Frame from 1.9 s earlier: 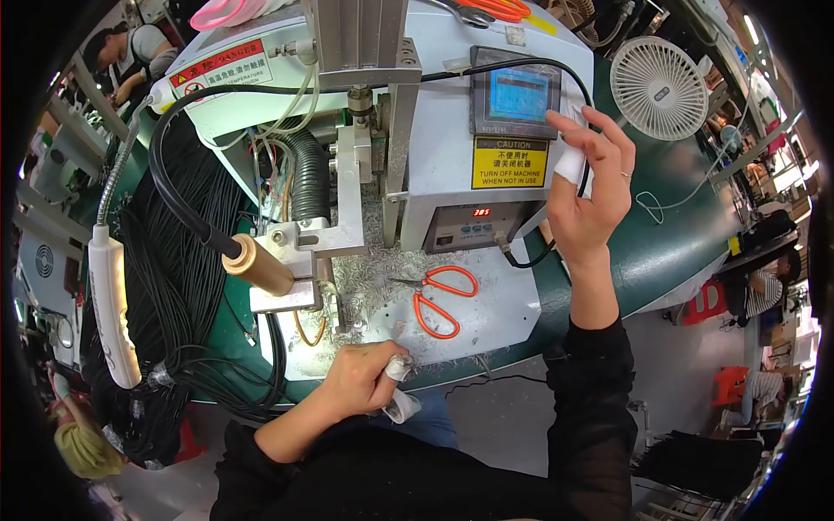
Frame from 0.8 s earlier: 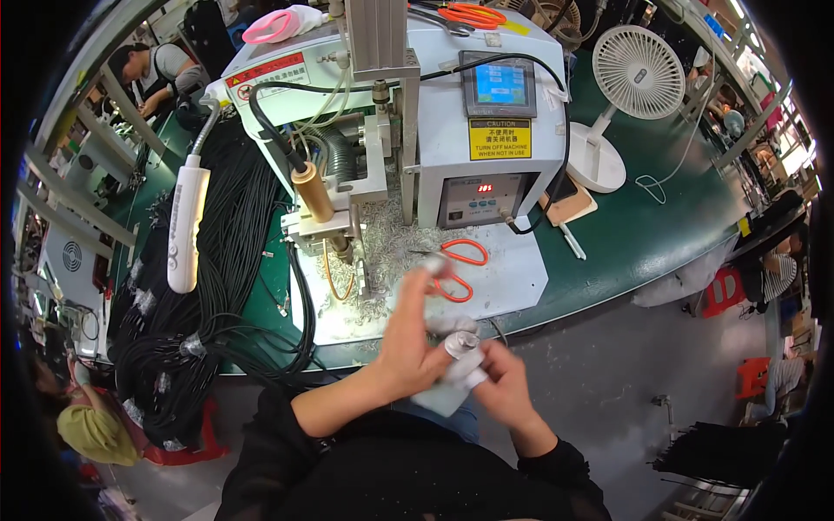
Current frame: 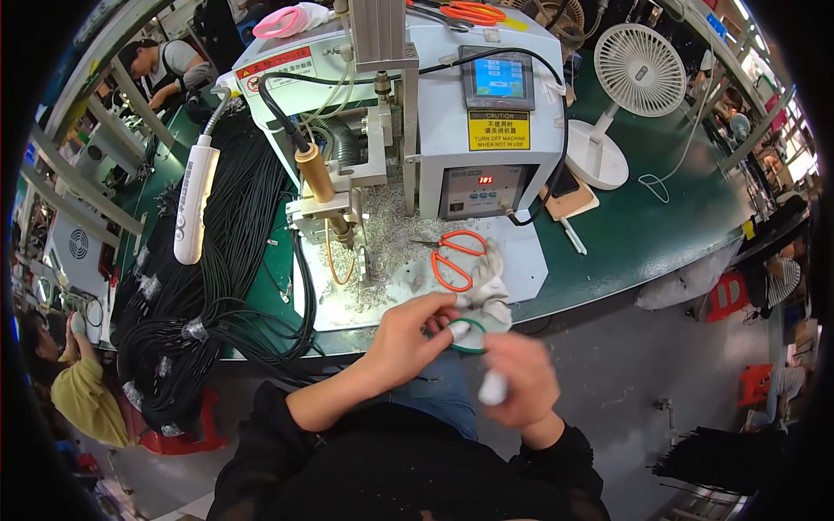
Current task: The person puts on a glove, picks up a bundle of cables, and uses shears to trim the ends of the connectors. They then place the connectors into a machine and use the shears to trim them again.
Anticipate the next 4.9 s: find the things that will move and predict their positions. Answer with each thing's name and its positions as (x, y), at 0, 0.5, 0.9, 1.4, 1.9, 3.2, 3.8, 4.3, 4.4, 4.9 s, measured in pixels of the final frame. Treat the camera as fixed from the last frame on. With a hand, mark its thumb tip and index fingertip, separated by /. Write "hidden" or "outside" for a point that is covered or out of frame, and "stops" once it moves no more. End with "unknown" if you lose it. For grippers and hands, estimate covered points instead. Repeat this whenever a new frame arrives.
bundle of black cables with connectors: (300, 344) (300, 344) (300, 344) (300, 344) (300, 344) (300, 344) (300, 344) (300, 344) (300, 344) (324, 322)
white work glove with green cuff: (482, 302) (481, 322) (498, 319) (489, 321) (484, 327) (503, 306) (508, 317) hidden hidden hidden
left hand: (453, 334)/(456, 301) (483, 380)/(491, 361) (492, 391)/(511, 379) (485, 400)/(512, 388) (502, 410)/(528, 405) (499, 382)/(525, 361) (496, 407)/(524, 391) (409, 440)/(449, 411) (329, 412)/(360, 386) (305, 261)/(280, 239)
right hand: (487, 355)/(490, 333) (483, 356)/(475, 332) (514, 344)/(507, 320) (516, 311)/(488, 295) (489, 271)/(439, 266) (479, 284)/(486, 259) (482, 287)/(499, 249) (500, 262)/(499, 236) (482, 263)/(474, 242) (466, 256)/(455, 231)

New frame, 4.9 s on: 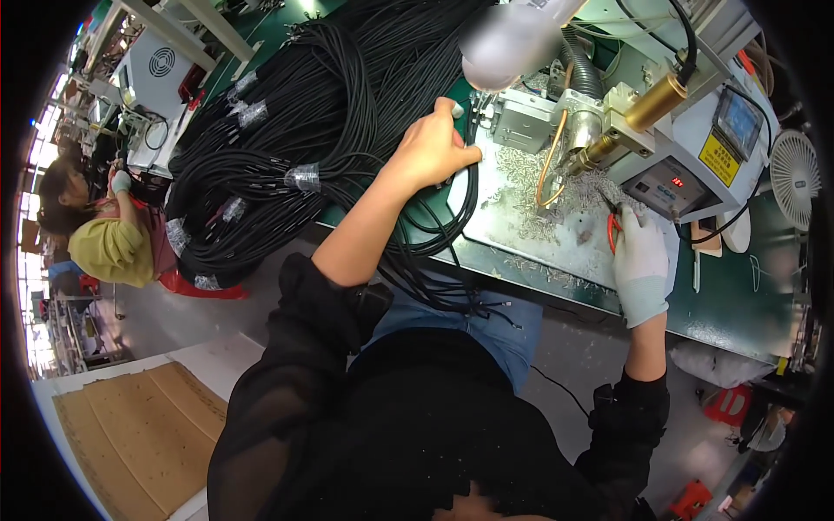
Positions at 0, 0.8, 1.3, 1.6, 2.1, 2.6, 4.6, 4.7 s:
orange-handled shears: (614, 224) (623, 366) (605, 344) (604, 315) (593, 309) (613, 320) (589, 332) (589, 335)
bundle of black cables with connectors: (459, 221) (435, 264) (459, 273) (472, 273) (458, 273) (455, 274) (436, 263) (423, 262)
left hand: (473, 151)/(448, 115) (559, 356)/(575, 341) (560, 337)/(573, 318) (578, 324)/(585, 289) (571, 319)/(576, 287) (561, 326)/(566, 299) (551, 323)/(557, 311) (545, 322)/(551, 312)
right hand: (625, 232)/(628, 204) (616, 335)/(624, 320) (583, 324)/(599, 309) (588, 306)/(623, 282) (570, 311)/(606, 277) (593, 309)/(612, 289) (572, 330)/(593, 304) (575, 327)/(595, 303)

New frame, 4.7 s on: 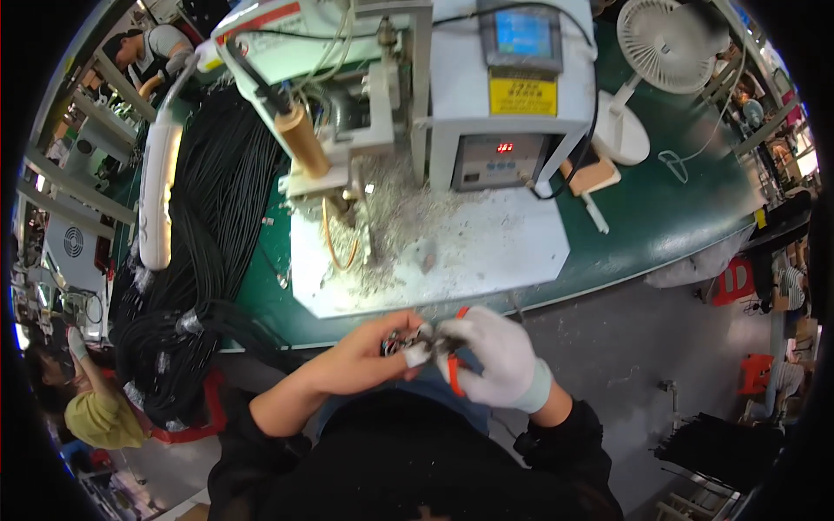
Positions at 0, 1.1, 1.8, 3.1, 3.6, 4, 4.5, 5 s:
orange-handled shears: (452, 362) (424, 364) (424, 370) (422, 370) (414, 360) (428, 362) (426, 373) (433, 362)
left hand: (420, 361)/(425, 348) (395, 327)/(380, 314) (394, 350)/(386, 325) (388, 339)/(382, 326) (388, 334)/(381, 324) stops
right hand: (449, 354)/(445, 329) (416, 359)/(415, 324) (409, 371)/(412, 342) (402, 373)/(400, 344) (414, 356)/(411, 318) (404, 380)/(398, 353) (408, 372)/(408, 339) (411, 370)/(406, 345)

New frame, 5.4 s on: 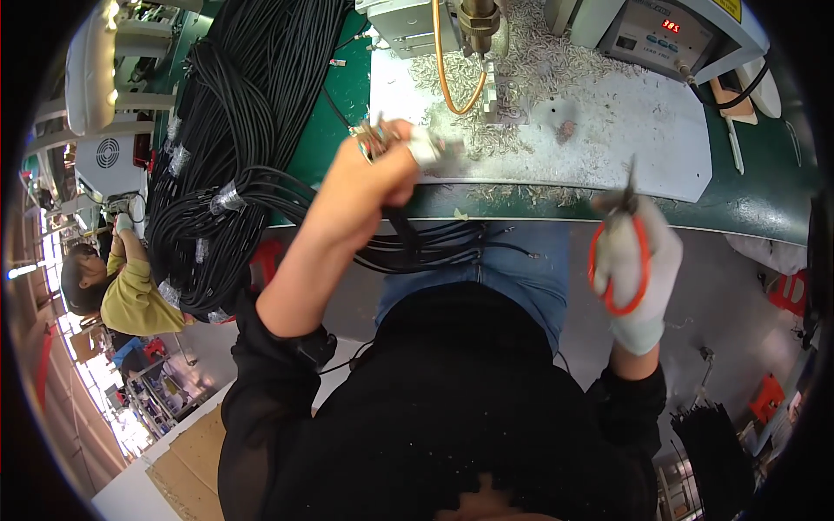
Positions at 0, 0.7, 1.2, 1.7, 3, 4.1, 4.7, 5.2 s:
orange-handled shears: (623, 234) (541, 91) (541, 90) (545, 86) (546, 86) (537, 249) (584, 226) (546, 264)
bundle of black cables with connectors: (401, 240) (421, 187) (422, 183) (420, 184) (420, 183) (323, 207) (350, 214) (353, 210)
left hand: (438, 158)/(439, 153) (476, 91)/(472, 77) (476, 96)/(460, 77) (470, 97)/(456, 84) (479, 101)/(463, 85) (489, 231)/(503, 219) (497, 247)/(532, 231) (512, 235)/(510, 213)
right hand: (599, 226)/(584, 210) (499, 79)/(506, 96) (497, 86)/(504, 100) (501, 84)/(512, 103) (500, 90)/(511, 106) (532, 220)/(541, 195) (564, 218)/(560, 248) (514, 242)/(536, 210)

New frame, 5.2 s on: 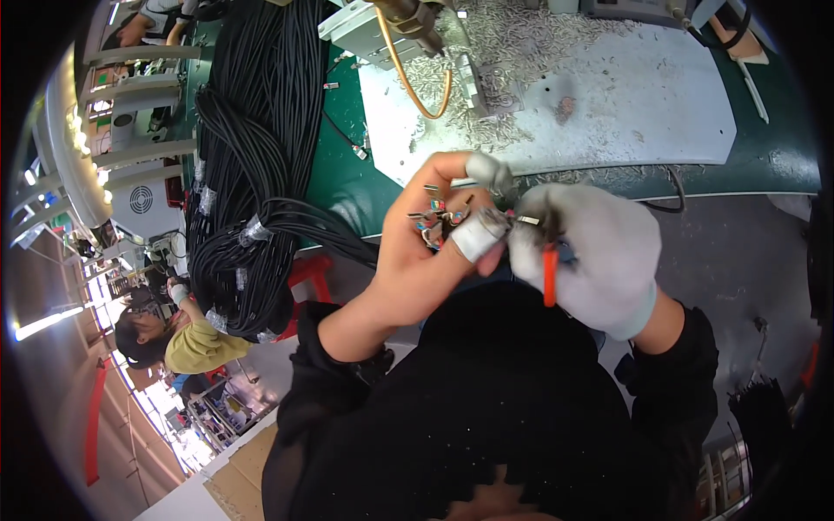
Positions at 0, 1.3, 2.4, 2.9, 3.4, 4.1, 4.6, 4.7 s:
orange-handled shears: (550, 260) (542, 264) (535, 261) (537, 267) (551, 258) (545, 261) (568, 116) (544, 79)
bundle of black cables with connectors: (339, 237) (330, 237) (327, 235) (331, 239) (333, 236) (331, 233) (414, 212) (417, 197)
left hand: (504, 236)/(498, 213) (486, 230)/(467, 190) (485, 216)/(469, 192) (493, 215)/(478, 198) (495, 212)/(484, 195) (495, 211)/(487, 193) (426, 88)/(430, 97) (436, 77)/(438, 87)
right hand: (514, 241)/(530, 205) (502, 250)/(510, 228) (511, 245)/(518, 221) (512, 241)/(522, 216) (508, 256)/(515, 246) (510, 256)/(519, 241) (529, 104)/(539, 129) (498, 75)/(519, 99)

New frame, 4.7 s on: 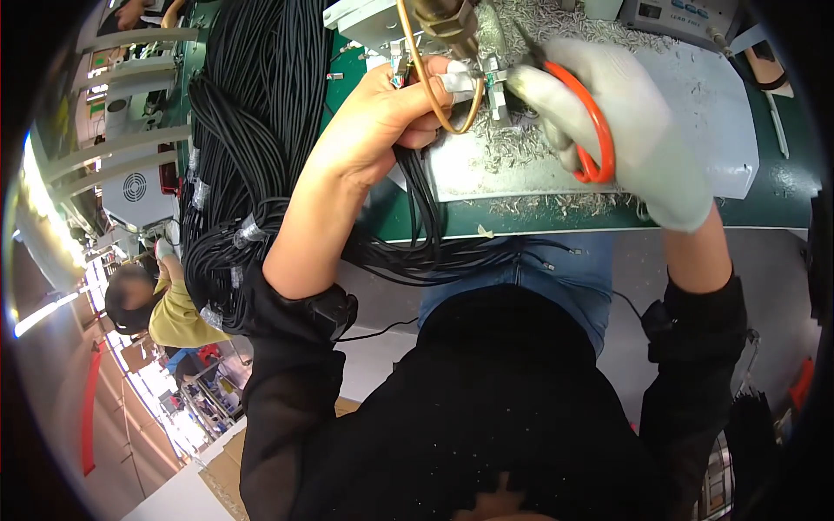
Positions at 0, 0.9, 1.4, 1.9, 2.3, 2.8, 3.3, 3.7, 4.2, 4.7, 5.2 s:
orange-handled shears: (573, 94) (548, 80) (550, 77) (557, 255) (607, 263) (583, 287) (567, 298) (564, 296) (558, 285) (602, 213) (560, 75)
bundle of black cables with connectors: (425, 208) (419, 203) (421, 203) (321, 244) (341, 259) (335, 258) (339, 259) (345, 256) (343, 254) (429, 250) (422, 211)
left hand: (452, 78)/(453, 88) (462, 101)/(449, 82) (454, 92)/(458, 87) (501, 266)/(510, 241) (520, 270)/(527, 249) (521, 252)/(521, 224) (504, 241)/(496, 224) (513, 246)/(503, 197) (515, 231)/(504, 216) (451, 148)/(450, 135) (474, 91)/(469, 63)
right hand: (524, 85)/(543, 111) (504, 88)/(506, 101) (499, 80)/(527, 107) (538, 232)/(545, 201) (575, 248)/(577, 249) (564, 248)/(581, 225) (539, 280)/(546, 257) (531, 276)/(543, 258) (543, 257)/(550, 238) (561, 192)/(571, 194) (499, 69)/(525, 99)

